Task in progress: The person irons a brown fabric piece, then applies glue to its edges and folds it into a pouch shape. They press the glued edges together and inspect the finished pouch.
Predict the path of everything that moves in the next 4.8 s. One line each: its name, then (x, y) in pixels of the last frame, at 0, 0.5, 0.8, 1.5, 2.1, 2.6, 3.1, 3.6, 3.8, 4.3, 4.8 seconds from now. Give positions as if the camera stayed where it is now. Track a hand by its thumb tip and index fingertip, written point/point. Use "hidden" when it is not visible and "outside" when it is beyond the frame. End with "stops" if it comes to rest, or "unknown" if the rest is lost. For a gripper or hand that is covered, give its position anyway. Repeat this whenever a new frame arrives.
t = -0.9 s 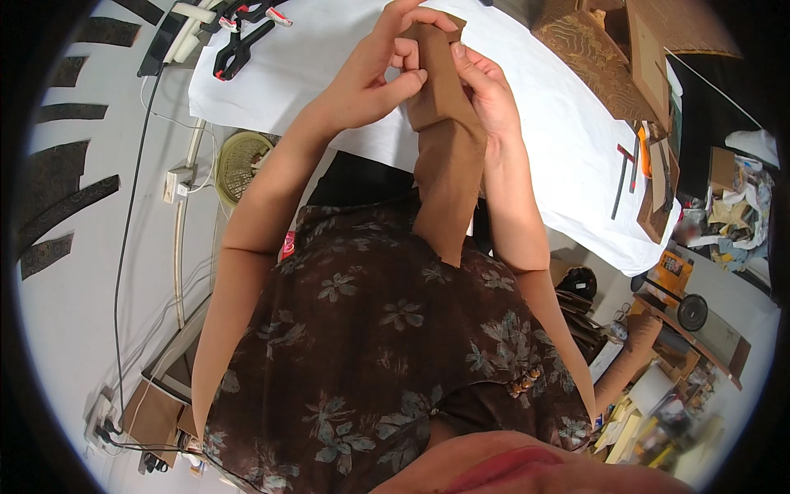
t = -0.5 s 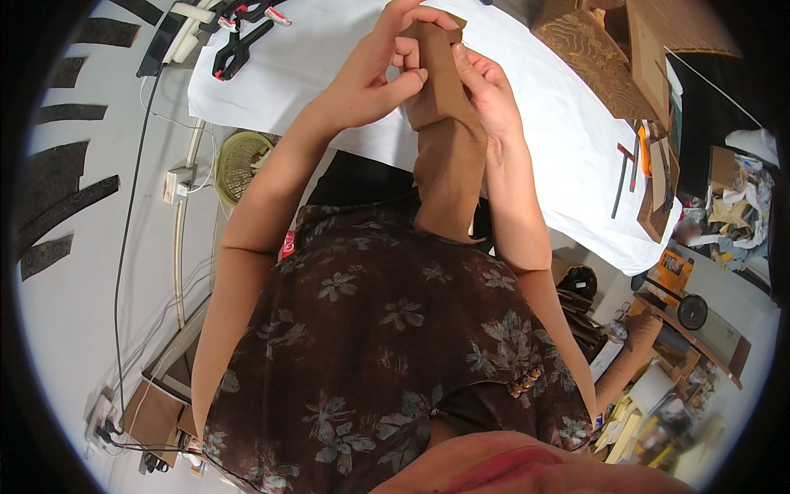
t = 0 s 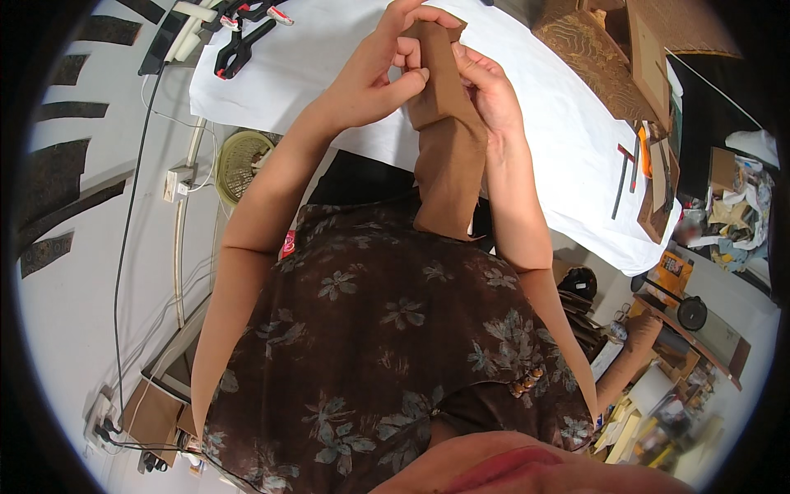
left hand: (422, 75)/outside (423, 55)/outside (422, 50)/outside (421, 49)/outside (439, 59)/outside (407, 54)/outside (410, 56)/outside (421, 53)/outside (425, 53)/outside (423, 55)/outside (417, 50)/(406, 3)
right hand: (454, 43)/(441, 59) (455, 44)/(431, 57) (454, 46)/(438, 62) (450, 20)/(434, 37) (465, 20)/(449, 36) (459, 34)/(446, 40) (446, 49)/(437, 51) (456, 47)/(443, 55) (451, 46)/(438, 55) (457, 43)/(443, 56) (458, 44)/(436, 58)

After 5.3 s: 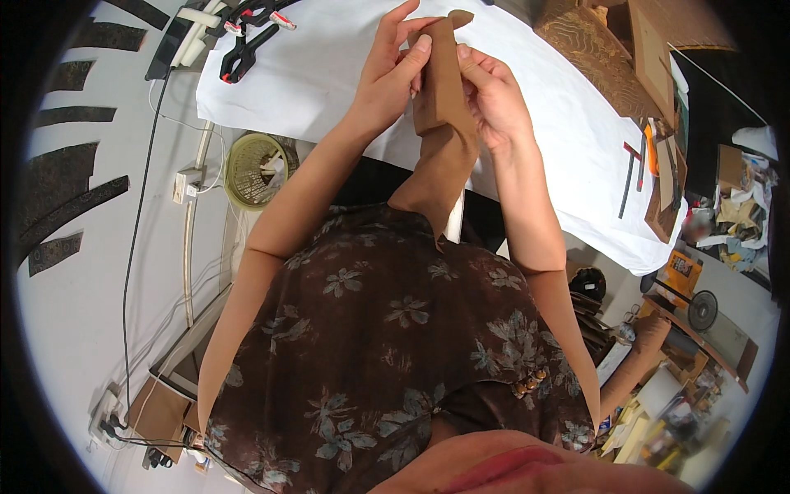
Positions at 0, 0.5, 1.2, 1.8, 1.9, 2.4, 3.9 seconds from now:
brown fabric-covered pouch piece: (447, 125) (449, 126) (448, 125) (439, 122) (438, 123) (451, 130) (427, 54)
left hand: (420, 38)/(413, 3) (426, 40)/(419, 3) (427, 43)/(419, 9) (421, 32)/(420, 7) (421, 33)/(420, 9) (443, 91)/(414, 43) (373, 76)/(384, 71)
right hand: (458, 47)/(437, 58) (459, 48)/(438, 63) (463, 40)/(451, 49) (457, 43)/(448, 48) (457, 44)/(448, 49) (479, 92)/(486, 70) (474, 99)/(478, 67)

